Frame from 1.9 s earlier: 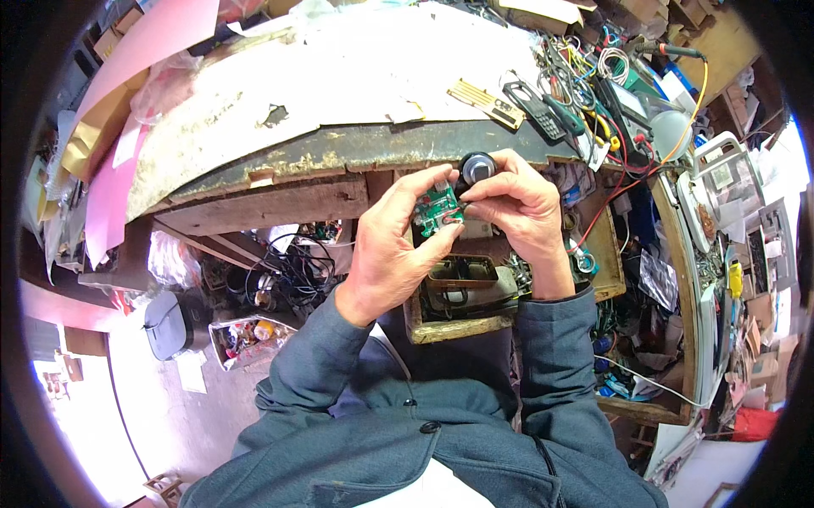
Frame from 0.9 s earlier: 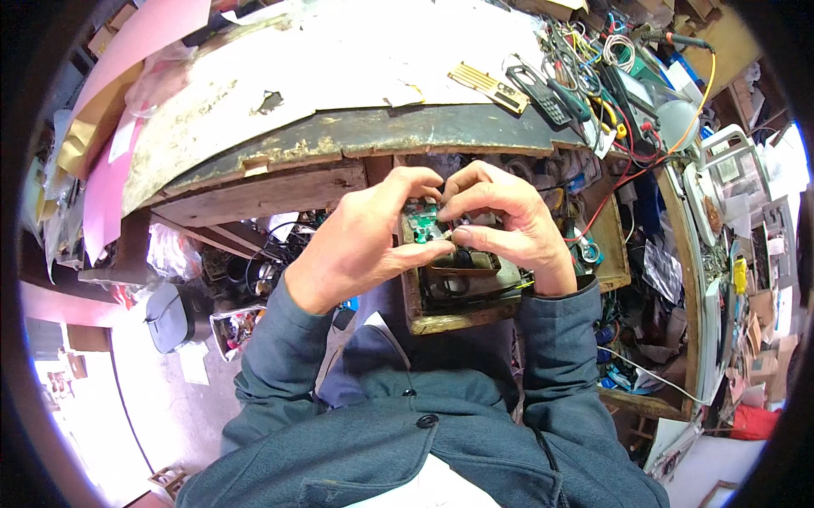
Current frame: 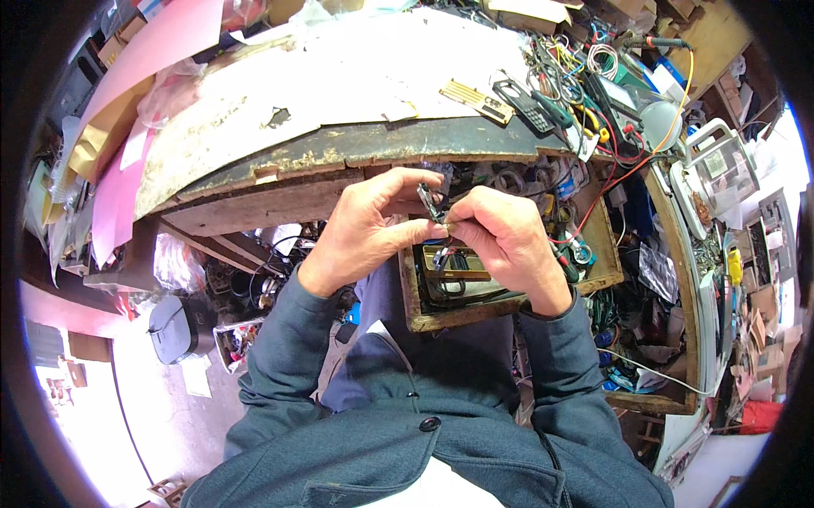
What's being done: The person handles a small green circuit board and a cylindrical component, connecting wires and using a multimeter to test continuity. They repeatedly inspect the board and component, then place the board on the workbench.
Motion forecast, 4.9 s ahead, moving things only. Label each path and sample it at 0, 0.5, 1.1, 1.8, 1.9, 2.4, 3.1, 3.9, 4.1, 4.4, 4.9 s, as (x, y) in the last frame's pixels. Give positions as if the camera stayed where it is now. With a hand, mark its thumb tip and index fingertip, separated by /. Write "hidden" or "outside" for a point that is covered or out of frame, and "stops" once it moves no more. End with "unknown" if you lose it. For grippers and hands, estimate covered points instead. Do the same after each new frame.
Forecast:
small green circuit board: (431, 204) (427, 208) (425, 198) (432, 218) (436, 212) (411, 185) (465, 260) stops
small round speaker: hidden hidden hidden hidden hidden (438, 259) (523, 160) (449, 121) (455, 142) (454, 141) (452, 135)
short red and black wire with white plug: hidden hidden hidden hidden (447, 213) (458, 237) (545, 142) (480, 120) (479, 157) (477, 158) (468, 164)
left hand: (437, 233)/(439, 183) (431, 238)/(439, 179) (439, 224)/(441, 179) (435, 239)/(450, 192) (444, 237)/(453, 193) (419, 204)/(425, 161) (459, 279)/(466, 242) (462, 247)/(466, 221) (445, 163)/(446, 127) (450, 157)/(459, 124) (441, 148)/(453, 116)
right hand: (456, 228)/(458, 220) (447, 239)/(452, 229) (449, 231)/(452, 222) (451, 249)/(454, 240) (458, 245)/(460, 234) (480, 229)/(484, 226) (582, 104)/(571, 103) (511, 131)/(511, 131) (506, 154)/(510, 154) (505, 159)/(506, 160) (478, 187)/(485, 185)

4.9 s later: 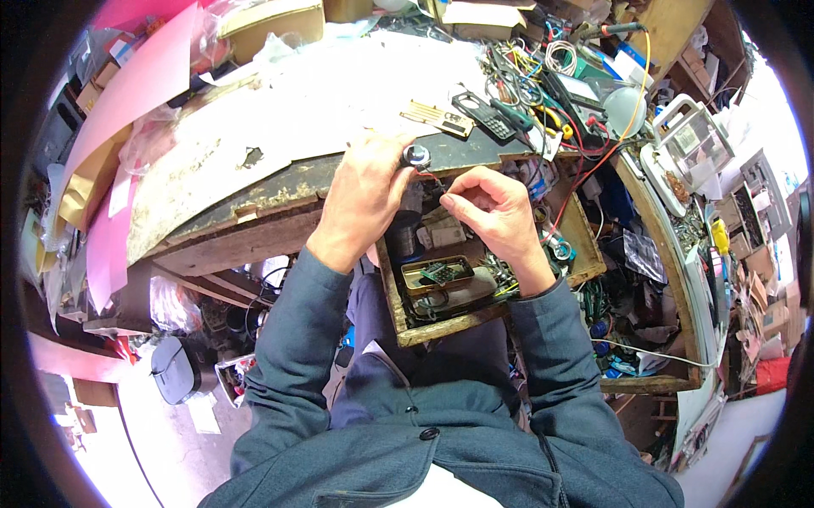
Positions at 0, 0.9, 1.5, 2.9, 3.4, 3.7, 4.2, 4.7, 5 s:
left hand: (407, 169)/(415, 137) (407, 183)/(412, 175) (402, 213)/(411, 199) (424, 267)/(430, 256) (426, 266)/(433, 255) (429, 264)/(435, 254) stops
right hand: (447, 202)/(454, 199) (444, 211)/(450, 203) (520, 214)/(523, 211) (601, 121)/(595, 115) (597, 129)/(592, 122) (593, 125)/(593, 120) (536, 95)/(546, 95) (523, 73)/(524, 76) (528, 70)/(524, 67)

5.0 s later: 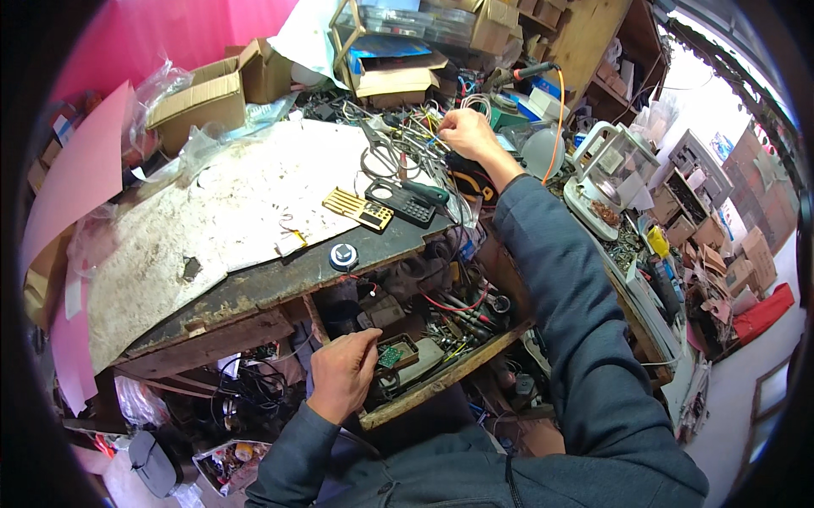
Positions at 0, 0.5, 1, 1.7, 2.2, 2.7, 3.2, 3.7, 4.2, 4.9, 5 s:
red multimeter probe: (468, 309) (468, 309) (461, 307) (448, 304) (426, 290) (412, 294) (411, 293) (400, 293) stops
black multimeter probe: (463, 320) (463, 320) (454, 316) (436, 308) (378, 317) (380, 311) (379, 309) (375, 309) (364, 307) (366, 301) (370, 304)
left hand: (374, 345)/(377, 334) (371, 344)/(374, 332) (373, 347)/(375, 337) (423, 327)/(421, 292) (375, 332)/(384, 311) (387, 334)/(394, 308) (386, 331)/(394, 305) (385, 331)/(392, 307) (368, 329)/(381, 306) (377, 329)/(388, 306) (380, 328)/(390, 306)
right hand: (443, 133)/(439, 130) (466, 139)/(476, 131) (452, 305)/(455, 297) (428, 325)/(426, 305) (421, 299)/(429, 290) (409, 305)/(415, 295) (407, 302)/(409, 290) (403, 302)/(404, 291) (399, 306)/(400, 292) (405, 303)/(404, 293) (406, 304)/(405, 292)

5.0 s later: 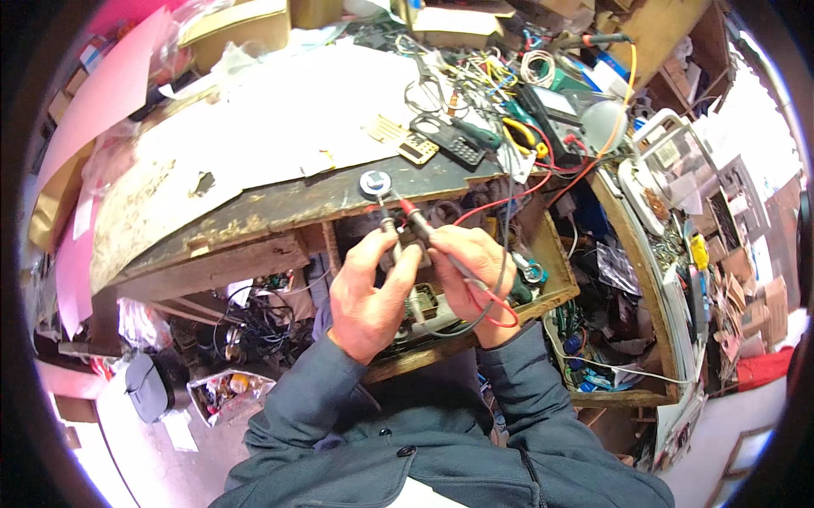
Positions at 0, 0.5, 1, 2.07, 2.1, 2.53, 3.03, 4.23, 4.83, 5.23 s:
red multimeter probe: (431, 237) (425, 236) (438, 230) (424, 233) (423, 233) (417, 234) (416, 235) (435, 235) (425, 288) (458, 313)
black multimeter probe: (394, 244) (395, 246) (392, 246) (394, 250) (394, 251) (394, 251) (393, 251) (390, 250) (440, 285) (474, 304)
left hand: (401, 272)/(417, 248) (402, 276)/(416, 249) (390, 274)/(409, 250) (399, 277)/(415, 247) (399, 277)/(414, 247) (400, 276)/(416, 248) (399, 277)/(413, 247) (394, 276)/(411, 253) (452, 294)/(452, 264) (453, 302)/(459, 281)

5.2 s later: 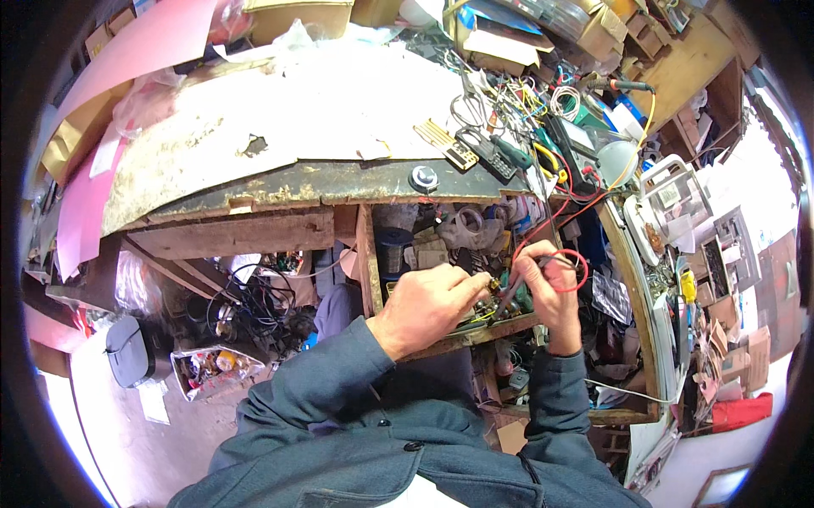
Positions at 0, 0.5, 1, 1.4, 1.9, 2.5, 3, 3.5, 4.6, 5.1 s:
small round speaker: (424, 179) (426, 181) (429, 182) (432, 181) (448, 231) (441, 252) stops
short red and black wire with white plug: hidden hidden hidden hidden (451, 248) (453, 269) (454, 266) (464, 254) (458, 253) (468, 247)
red multimeter probe: (515, 284) (531, 263) (495, 269) stops
black multimeter probe: (507, 292) (523, 267) (488, 273) stops
left hand: (475, 297)/(484, 278) (425, 183)/(444, 155) (422, 187)/(441, 162) (426, 194)/(441, 165) (443, 242)/(445, 213) (441, 248)/(444, 234) (448, 275)/(446, 237) (445, 268)/(451, 243) stops
right hand: (517, 262)/(517, 262) (526, 248)/(534, 242) (538, 288)/(547, 278) (508, 259)/(512, 250) (441, 250)/(440, 243) (449, 263)/(449, 264) (455, 262)/(455, 262) (468, 248)/(467, 240) (458, 251)/(455, 251) (483, 235)/(483, 236)

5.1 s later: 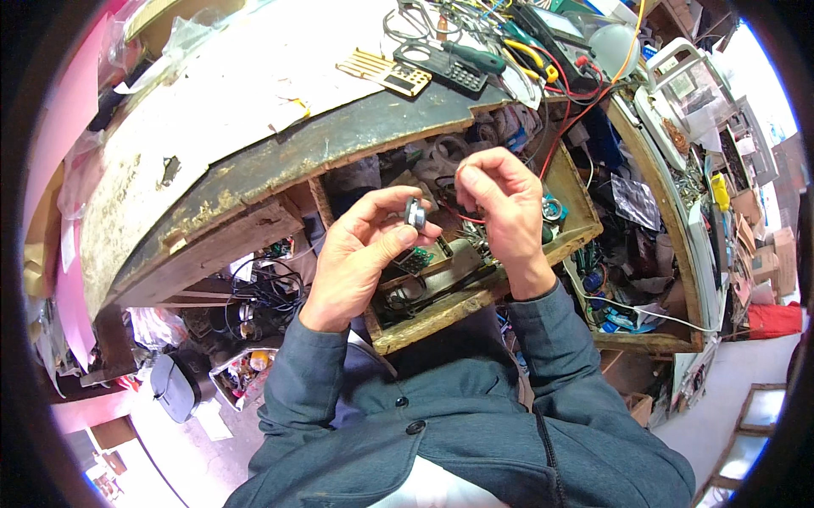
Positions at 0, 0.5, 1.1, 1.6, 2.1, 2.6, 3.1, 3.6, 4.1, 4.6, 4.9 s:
small round speaker: (415, 215) (410, 210) (416, 208) (367, 191) (385, 195) (388, 190) (385, 192) (368, 202) (364, 200) (374, 203) (399, 175)
short red and black wire with white plug: (449, 192) (460, 182) (478, 125) (469, 114) (480, 67) hidden hidden hidden hidden hidden hidden
left hand: (414, 228)/(418, 192) (407, 222)/(411, 188) (416, 227)/(410, 186) (352, 199)/(369, 174) (385, 210)/(378, 174) (397, 212)/(380, 168) (396, 215)/(375, 168) (369, 216)/(354, 180) (343, 215)/(345, 187) (350, 208)/(358, 183) (367, 204)/(375, 183)
right hand: (464, 171)/(465, 173) (479, 158)/(473, 159) (505, 116)/(500, 113) (493, 94)/(488, 94) (506, 71)/(506, 63) (486, 66)/(486, 48) (408, 194)/(394, 172) (388, 223)/(362, 186) (383, 226)/(371, 185) (385, 230)/(372, 191) (405, 199)/(387, 166)

